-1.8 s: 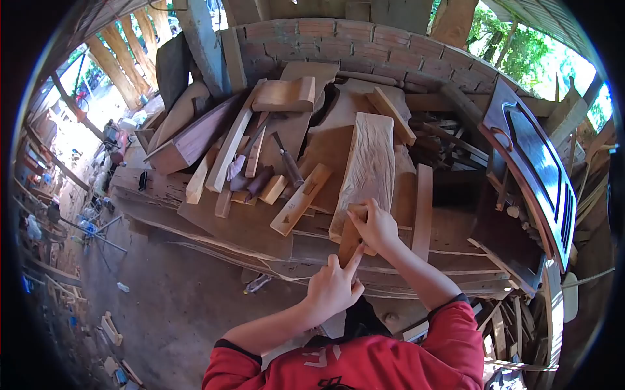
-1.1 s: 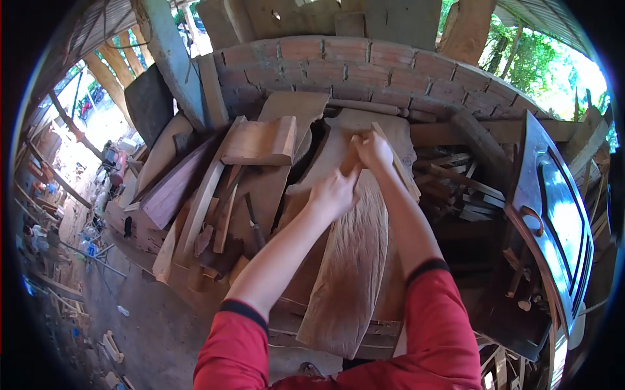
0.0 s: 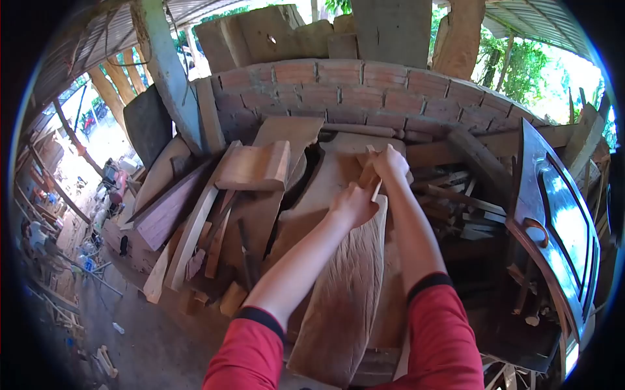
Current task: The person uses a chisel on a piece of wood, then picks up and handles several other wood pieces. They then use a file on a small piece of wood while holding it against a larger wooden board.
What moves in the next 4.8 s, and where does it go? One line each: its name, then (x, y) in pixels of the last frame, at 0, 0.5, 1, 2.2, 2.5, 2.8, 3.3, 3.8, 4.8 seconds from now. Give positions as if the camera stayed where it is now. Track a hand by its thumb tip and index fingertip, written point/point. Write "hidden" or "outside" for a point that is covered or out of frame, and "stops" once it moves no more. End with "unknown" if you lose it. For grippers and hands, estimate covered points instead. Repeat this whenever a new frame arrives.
small wooden hand plane: (369, 175) (339, 361) (364, 244) (374, 247) (376, 184) (358, 308) (334, 338) (361, 191) (359, 195)
left hand: (372, 206)/(374, 177) outside/(347, 378) (382, 285)/(370, 248) (385, 284)/(376, 253) (393, 212)/(383, 184) (370, 356)/(363, 323) (346, 382)/(341, 347) (373, 228)/(368, 196) (361, 217)/(349, 208)
right hand: (371, 151)/(386, 155) (332, 333)/(358, 323) (352, 220)/(374, 210) (370, 217)/(385, 212) (372, 158)/(385, 158) (349, 278)/(372, 268) (324, 307)/(353, 293) (357, 170)/(373, 170) (358, 167)/(374, 171)

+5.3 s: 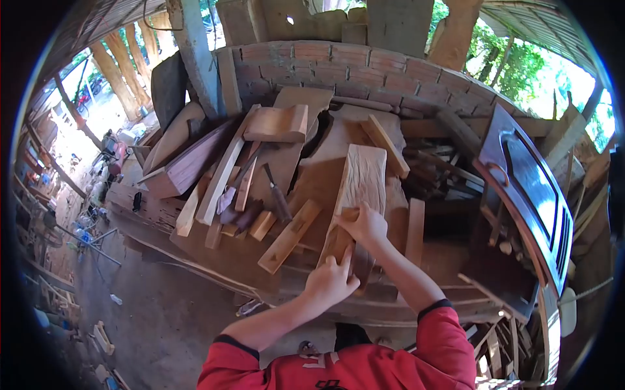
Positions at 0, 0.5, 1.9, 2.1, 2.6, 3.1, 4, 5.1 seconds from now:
small wooden hand plane: (343, 239) (346, 226) (349, 172) (359, 143) (344, 246) (350, 198) (341, 284) (368, 239)
left hand: (354, 279)/(349, 248) (355, 265)/(349, 237) (359, 198)/(351, 166) (367, 156)/(355, 146) (351, 288)/(348, 248) (358, 226)/(352, 194) (348, 328)/(341, 287) (374, 277)/(369, 237)
right hand: (336, 218)/(358, 210) (337, 209)/(360, 201) (344, 154)/(358, 151) (357, 123)/(366, 126) (341, 223)/(359, 217) (347, 175)/(363, 173) (333, 261)/(356, 251) (363, 214)/(382, 210)

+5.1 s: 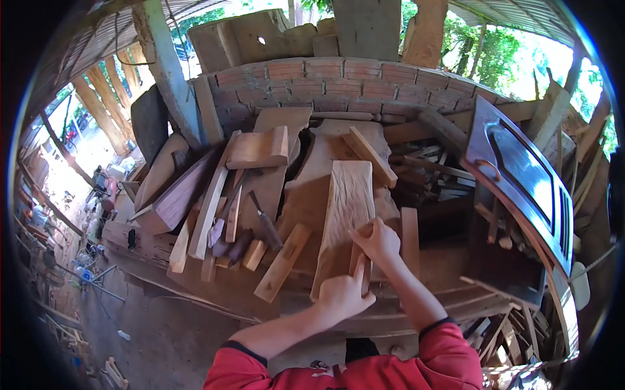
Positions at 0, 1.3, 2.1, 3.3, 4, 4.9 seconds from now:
small wooden hand plane: (360, 258) (356, 249) (348, 164) (346, 164) (320, 306) (339, 204)
left hand: (371, 296)/(361, 256) (368, 289)/(357, 250) (357, 177)/(343, 169) (353, 174)/(339, 169) (331, 348)/(320, 307) (345, 231)/(332, 202)
right hand: (352, 234)/(372, 226) (347, 228)/(365, 222) (345, 143)/(354, 145) (337, 144)/(350, 142) (308, 285)/(333, 270) (330, 186)/(349, 178)

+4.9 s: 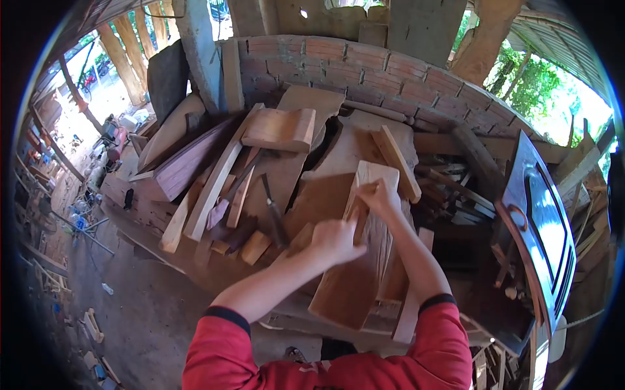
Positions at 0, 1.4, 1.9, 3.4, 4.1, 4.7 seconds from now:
small wooden hand plane: (360, 214) (355, 285) (373, 203) (391, 168) (362, 275) (354, 185)
left hand: (361, 247)/(354, 212) (355, 330)/(350, 290) (387, 226)/(375, 197) (399, 188)/(384, 176) (366, 322)/(360, 284) (350, 211)/(346, 182)
right hand: (354, 192)/(375, 186) (346, 268)/(375, 254) (371, 181)/(387, 170) (391, 145)/(403, 143) (355, 259)/(375, 245) (383, 166)/(389, 163)

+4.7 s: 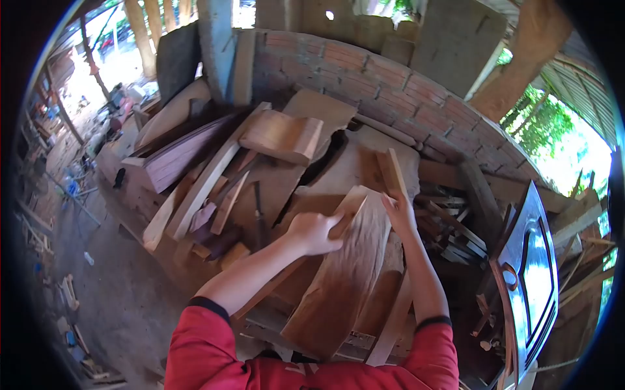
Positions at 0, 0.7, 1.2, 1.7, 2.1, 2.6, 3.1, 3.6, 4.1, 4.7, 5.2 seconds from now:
small wooden hand plane: (349, 213) (295, 237) (314, 246) (312, 252) stops
long pale curved wooden beam: (215, 171) (215, 171) (215, 171) (215, 171) (215, 171) (215, 171) (215, 171) (213, 172) (210, 174) (191, 184) (186, 186)
left hand: (339, 244)/(341, 211) (284, 264)/(277, 226) (300, 274)/(297, 240) (232, 259)/(225, 242) (240, 278)/(231, 252) (272, 270)/(267, 244) (219, 234)/(208, 217) (192, 232)/(174, 213) (192, 230)/(181, 224) (173, 237)/(155, 224) (171, 229)/(154, 215)
right hand: (383, 197)/(389, 194) (371, 316)/(371, 311) (362, 314)/(363, 308) (350, 312)/(355, 302) (347, 314)/(352, 303) (347, 322)/(354, 311) (352, 322)/(356, 310) (355, 322)/(356, 312) (355, 326)/(359, 317) (342, 324)/(343, 316) (343, 324)/(344, 317)

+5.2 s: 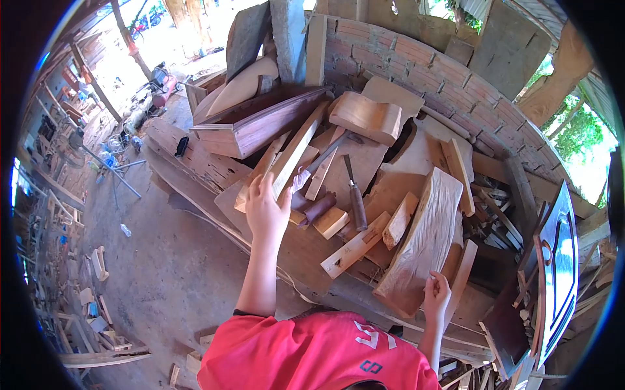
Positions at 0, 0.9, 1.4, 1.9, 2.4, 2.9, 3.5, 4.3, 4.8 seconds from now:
long metal file with wrapped handle: (321, 159) (334, 166) (355, 170) (427, 214) (453, 236) (447, 251) (443, 247) (416, 179) (396, 168)
thin flat wooden strip: (325, 165) (325, 165) (325, 165) (325, 165) (325, 165) (325, 165) (334, 157) (330, 162) (313, 180)
left hand: (287, 188)/(267, 174) (306, 192)/(305, 187) (329, 223)/(329, 210) (382, 276)/(390, 263) (393, 287)/(398, 279) (343, 206)/(336, 202) (320, 189)/(313, 180) (319, 197)/(306, 190) (283, 232)/(272, 229)
right hand: (429, 280)/(430, 274) (441, 281)/(443, 272) (399, 265)/(402, 247) (400, 254)/(393, 247) (421, 267)/(411, 265) (436, 279)/(426, 284) (428, 281)/(419, 284) (419, 195)/(421, 203) (401, 186)/(401, 194)

